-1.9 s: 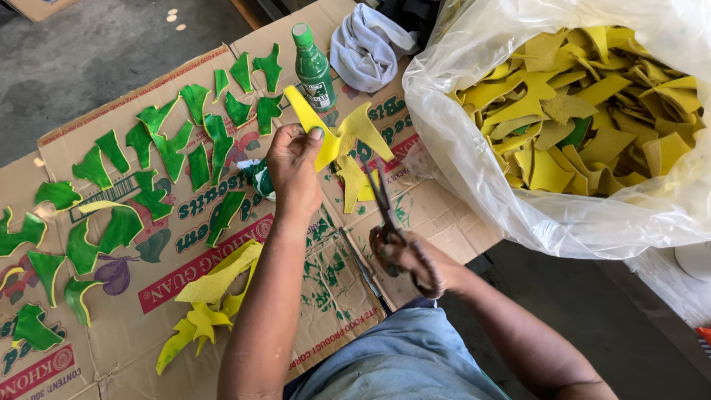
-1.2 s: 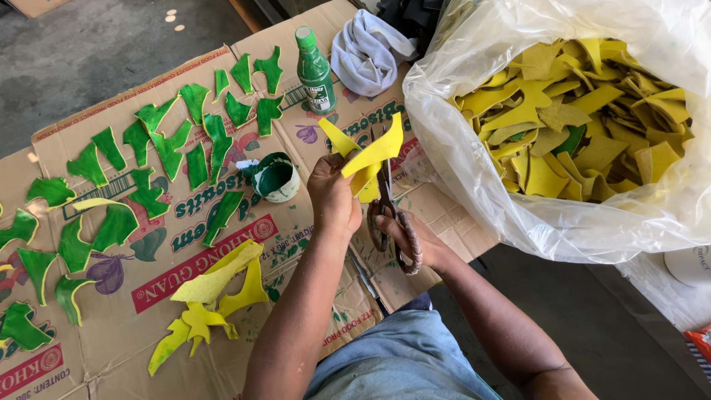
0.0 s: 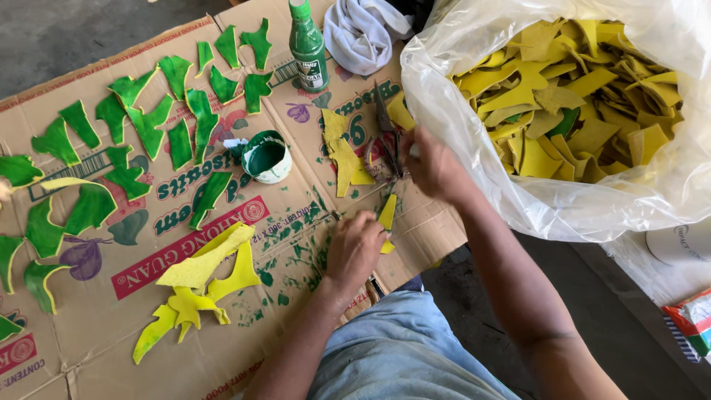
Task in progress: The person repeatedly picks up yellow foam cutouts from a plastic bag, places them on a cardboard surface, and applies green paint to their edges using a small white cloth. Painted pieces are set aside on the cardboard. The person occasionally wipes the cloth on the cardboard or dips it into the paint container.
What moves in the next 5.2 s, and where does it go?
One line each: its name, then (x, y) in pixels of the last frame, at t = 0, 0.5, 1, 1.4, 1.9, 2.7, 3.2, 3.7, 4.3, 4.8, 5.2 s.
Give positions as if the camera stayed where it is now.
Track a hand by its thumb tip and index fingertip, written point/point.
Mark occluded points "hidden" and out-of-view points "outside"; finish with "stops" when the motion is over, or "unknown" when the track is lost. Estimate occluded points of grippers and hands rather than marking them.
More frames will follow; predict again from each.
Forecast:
small white cloth wad: hidden (380, 223) (392, 220) (402, 218) (415, 215) (393, 202) hidden hidden hidden hidden (412, 259)
left hand: (388, 235)/(381, 228) (383, 249)/(378, 236) (380, 249)/(375, 240) (379, 250)/(377, 240) (376, 252)/(375, 242) (395, 229)/(375, 182) (382, 204)/(396, 197) (383, 208)/(394, 198) stops
right hand: (407, 158)/(403, 147) (388, 227)/(385, 216) (386, 239)/(378, 226) (391, 217)/(395, 214) (406, 204)/(402, 190) (402, 202)/(395, 192) (389, 231)/(385, 223) (399, 237)/(391, 226) (411, 237)/(409, 233) (386, 230)/(385, 220) (420, 256)/(413, 255)

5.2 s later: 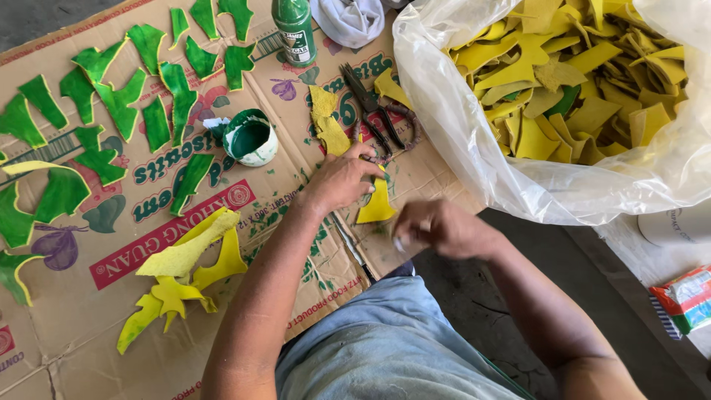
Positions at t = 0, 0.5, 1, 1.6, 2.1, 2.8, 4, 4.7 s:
small white cloth wad: (400, 241) (427, 244) (381, 193) (437, 274) (432, 210) hidden (492, 147) hidden
long flared yellow foam cutout: (378, 201) (377, 198) (375, 194) (376, 198) (383, 196) (373, 189) (414, 252) (206, 269)
left hand: (370, 191)/(380, 176) (370, 185)/(381, 156) (348, 190)/(368, 182) (348, 191)/(363, 178) (380, 218)/(368, 201) (370, 212)/(361, 196) (389, 226)/(395, 225) (201, 267)/(176, 249)
right hand: (407, 238)/(401, 237) (433, 239)/(426, 242) (384, 200)/(383, 191) (423, 273)/(419, 269) (437, 216)/(426, 204) (409, 142)/(409, 134) (499, 147)/(506, 149) (325, 178)/(353, 172)

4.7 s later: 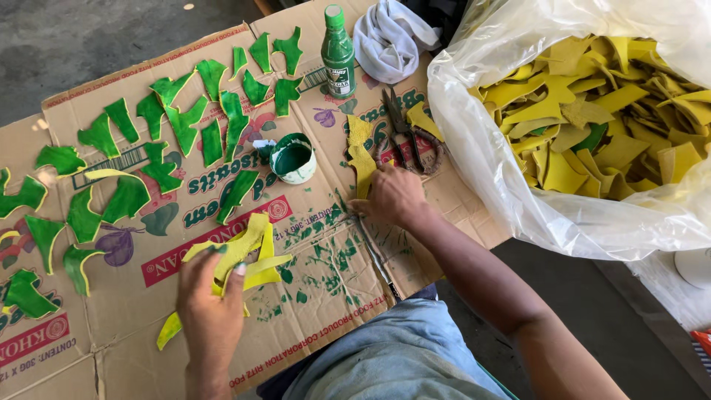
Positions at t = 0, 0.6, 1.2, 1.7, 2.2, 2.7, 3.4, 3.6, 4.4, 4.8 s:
small white cloth wad: hidden hidden (404, 203) hidden hidden hidden (408, 270) (431, 234) (412, 197) (407, 217)
lobed yellow foam cutout with tail: (363, 170) (416, 203) (407, 221) (411, 213) (409, 216) (408, 225) (411, 213) (413, 215) (408, 220) (405, 214)
left hand: (241, 268)/(223, 249) (414, 206)/(413, 191) (405, 248)/(394, 218) (404, 254)/(394, 238) (404, 252)/(398, 231) (406, 200)/(406, 197) (394, 214)/(401, 203) (399, 243)/(384, 198) (404, 255)/(392, 204) (393, 213)/(391, 200)
right hand: (356, 197)/(382, 193) (437, 230)/(428, 225) (415, 216)/(410, 203) (405, 227)/(402, 217) (436, 187)/(439, 185) (414, 226)/(409, 213) (419, 266)/(414, 264) (433, 234)/(431, 227) (423, 197)/(419, 188) (408, 230)/(404, 214)

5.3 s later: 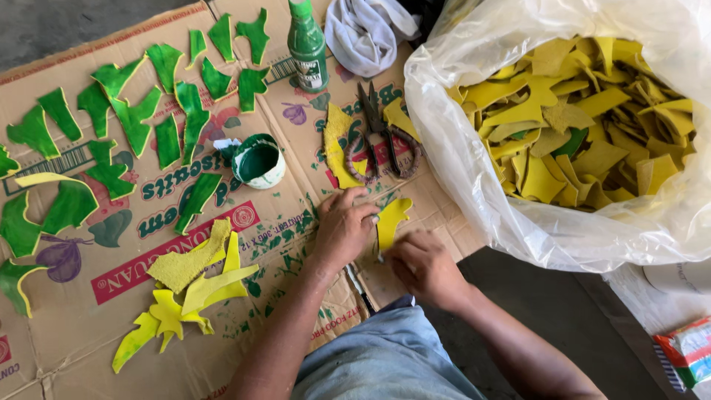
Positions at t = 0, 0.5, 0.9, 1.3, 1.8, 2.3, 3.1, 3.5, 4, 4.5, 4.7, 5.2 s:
small white cloth wad: (382, 258) (400, 190) (427, 217) (425, 214) (395, 219) (450, 198) (457, 191) (462, 187) (453, 186) (412, 158) (396, 146) (444, 200)
hook-shaped yellow foam offcut: (398, 116) (398, 116) (398, 116) (398, 116) (398, 116) (398, 116) (398, 116) (398, 116) (398, 116) (410, 95) (372, 158) (401, 229)
lobed yellow foam cutout with tail: (390, 220) (391, 217) (397, 246) (355, 237) (320, 224) (329, 180) (395, 214) (408, 229) (383, 249) (194, 219) stops
left hand: (375, 222)/(377, 211) (392, 235)/(377, 217) (383, 251)/(384, 245) (340, 261)/(332, 249) (297, 238)/(292, 233) (310, 189)/(314, 182) (372, 224)/(368, 217) (381, 221)/(378, 214) (341, 244)/(344, 237) (230, 270)/(207, 255) (324, 214)/(300, 179) (407, 209)/(410, 197)
right hand: (396, 271)/(391, 263) (410, 191)/(405, 181) (435, 216)/(432, 214) (432, 214)/(427, 208) (402, 217)/(393, 211) (457, 194)/(451, 189) (397, 226)/(390, 211) (471, 182)/(467, 178) (461, 181)/(448, 175) (404, 100)/(413, 97) (400, 146)/(399, 154) (438, 199)/(435, 192)

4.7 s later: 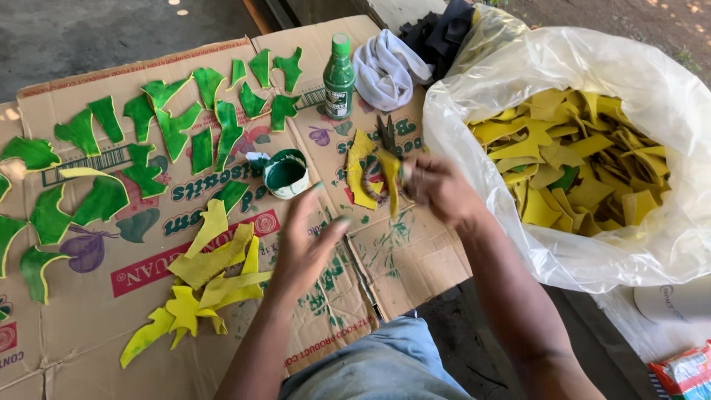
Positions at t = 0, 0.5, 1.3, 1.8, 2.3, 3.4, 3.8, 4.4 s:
small white cloth wad: (404, 173) (443, 224) hidden hidden (425, 297) hidden hidden hidden
hook-shaped yellow foam offcut: (390, 178) (409, 243) (401, 233) (399, 232) (397, 246) stops
left hand: (341, 226)/(320, 194) (409, 231)/(412, 221) (385, 233)/(387, 223) (385, 231)/(385, 222) (390, 257)/(384, 236) (394, 260)/(392, 226) (393, 266)/(386, 222) (396, 271)/(385, 221)
right hand: (408, 173)/(406, 180) (439, 223)/(435, 217) (392, 259)/(389, 253) (402, 258)/(399, 252) (423, 287)/(421, 285) (450, 237)/(449, 235) (396, 247)/(396, 239) (398, 249)/(395, 239)

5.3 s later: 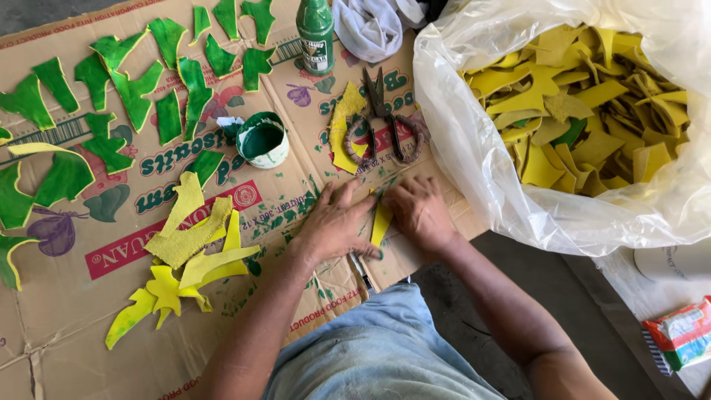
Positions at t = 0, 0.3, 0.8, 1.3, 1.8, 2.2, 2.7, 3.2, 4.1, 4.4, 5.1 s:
small white cloth wad: hidden hidden hidden (373, 193) (418, 214) (385, 211) (436, 182) (430, 194) (447, 163) (432, 160) (537, 112)
hook-shaped yellow foam offcut: (381, 219) (384, 215) (379, 217) (377, 222) (387, 213) (380, 216) (385, 213) (405, 218) (422, 197) (431, 207) (215, 264)
left hand: (380, 259)/(373, 194) (368, 274)/(375, 195) (374, 248)/(360, 177) (378, 233)/(371, 215) (373, 245)/(374, 216) (372, 246)/(368, 204) (372, 243)/(364, 219) (390, 231)/(383, 208) (392, 202)/(386, 202) (402, 205)/(400, 196) (315, 224)/(307, 204)
right hand: (390, 203)/(390, 195) (376, 270)/(378, 262) (380, 221)/(374, 211) (390, 211)/(381, 202) (430, 232)/(422, 224) (398, 219)/(393, 211) (446, 185)/(442, 173) (442, 201)/(429, 186) (448, 181)/(441, 164) (441, 184)/(436, 168) (535, 137)/(528, 103)

